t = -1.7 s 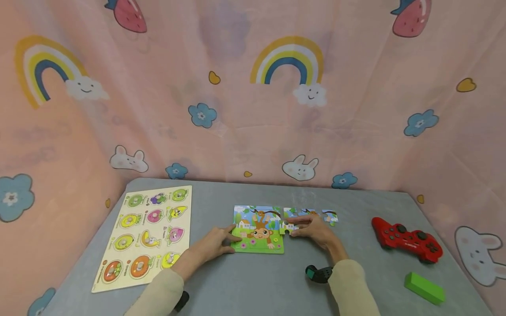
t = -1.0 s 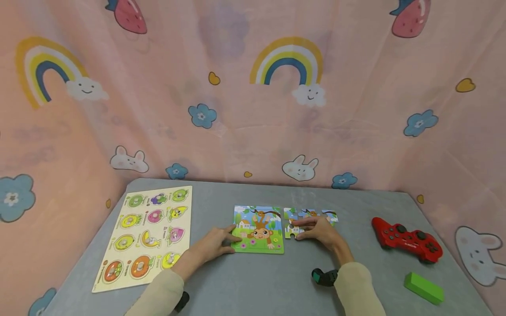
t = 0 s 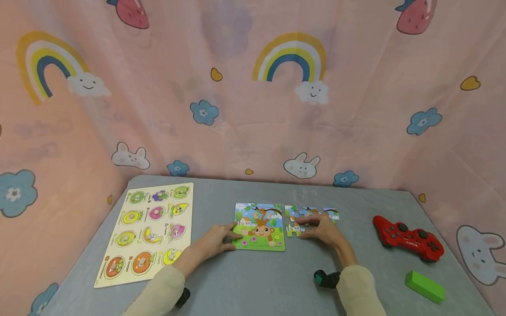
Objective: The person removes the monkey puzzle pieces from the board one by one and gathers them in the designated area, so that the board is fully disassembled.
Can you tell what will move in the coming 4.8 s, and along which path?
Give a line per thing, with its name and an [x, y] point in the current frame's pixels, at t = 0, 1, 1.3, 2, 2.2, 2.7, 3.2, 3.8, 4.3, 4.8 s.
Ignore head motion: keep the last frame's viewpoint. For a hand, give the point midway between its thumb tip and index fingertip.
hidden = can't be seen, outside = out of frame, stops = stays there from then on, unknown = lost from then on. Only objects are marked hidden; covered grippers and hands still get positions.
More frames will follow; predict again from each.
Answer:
right hand: [304, 227] [306, 227] [310, 224] [294, 220] [287, 221] [274, 220] [272, 222] stops

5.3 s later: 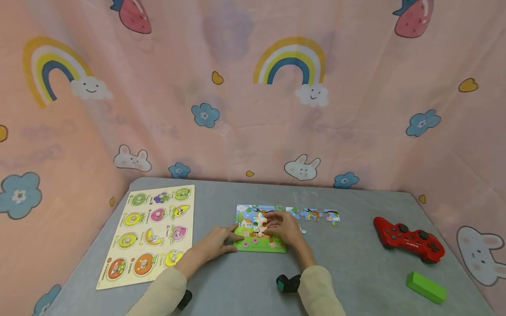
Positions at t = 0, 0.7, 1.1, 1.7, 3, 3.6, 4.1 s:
puzzle piece with monkey face: [260, 225] [266, 230] [275, 231] [291, 233] [315, 233] stops
right hand: [272, 223] [279, 223] [286, 224] [302, 227] [326, 229] stops

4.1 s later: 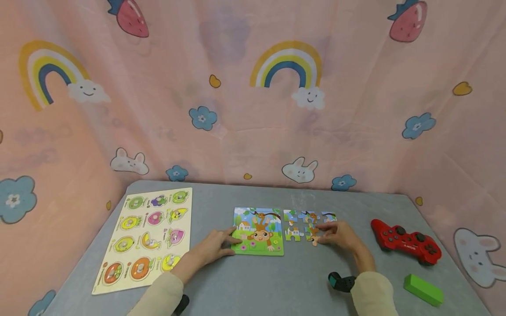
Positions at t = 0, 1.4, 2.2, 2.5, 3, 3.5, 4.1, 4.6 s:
blue-green puzzle side piece: [275, 229] [275, 229] [274, 229] [274, 228] [271, 227] [277, 224] [302, 225] [323, 229]
right hand: [323, 233] [291, 223] [282, 229] [279, 228] [280, 226] [290, 224] [310, 225] [331, 227]

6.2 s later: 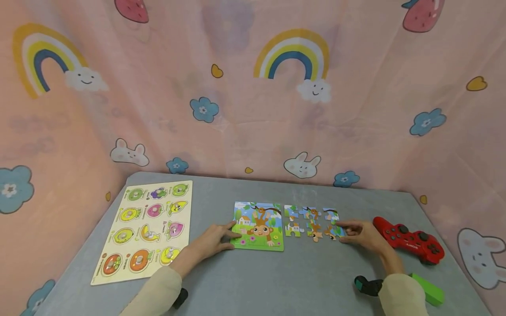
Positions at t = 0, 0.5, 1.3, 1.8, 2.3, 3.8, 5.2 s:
green corner puzzle piece with flowers: [241, 240] [241, 240] [241, 240] [241, 240] [240, 239] [241, 234] [290, 248]
right hand: [344, 230] [348, 228] [306, 225] [263, 226] [252, 233] [254, 232] [300, 244]

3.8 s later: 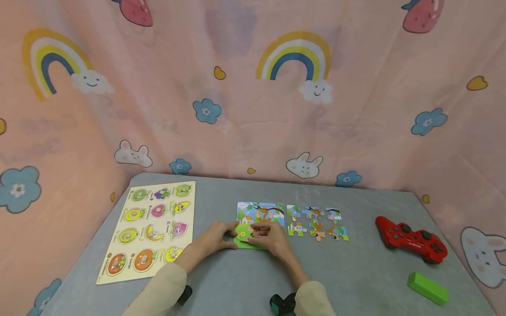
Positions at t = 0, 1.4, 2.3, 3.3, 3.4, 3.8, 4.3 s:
green corner puzzle piece with flowers: [244, 233] [293, 247] [300, 251] stops
right hand: [257, 231] [303, 243] [307, 250] [274, 231] [273, 233] [271, 237] [267, 237]

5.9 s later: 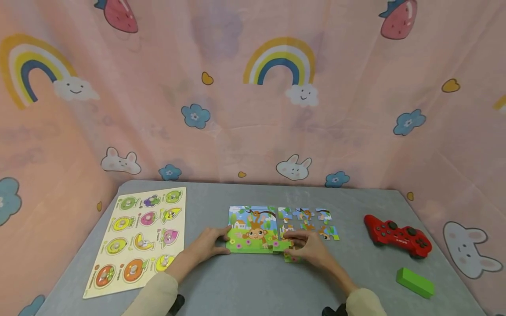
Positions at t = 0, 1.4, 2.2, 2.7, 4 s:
green puzzle edge piece with pink flower: [280, 246] [314, 254] stops
right hand: [290, 242] [323, 250] [324, 249] [320, 241] [276, 238]

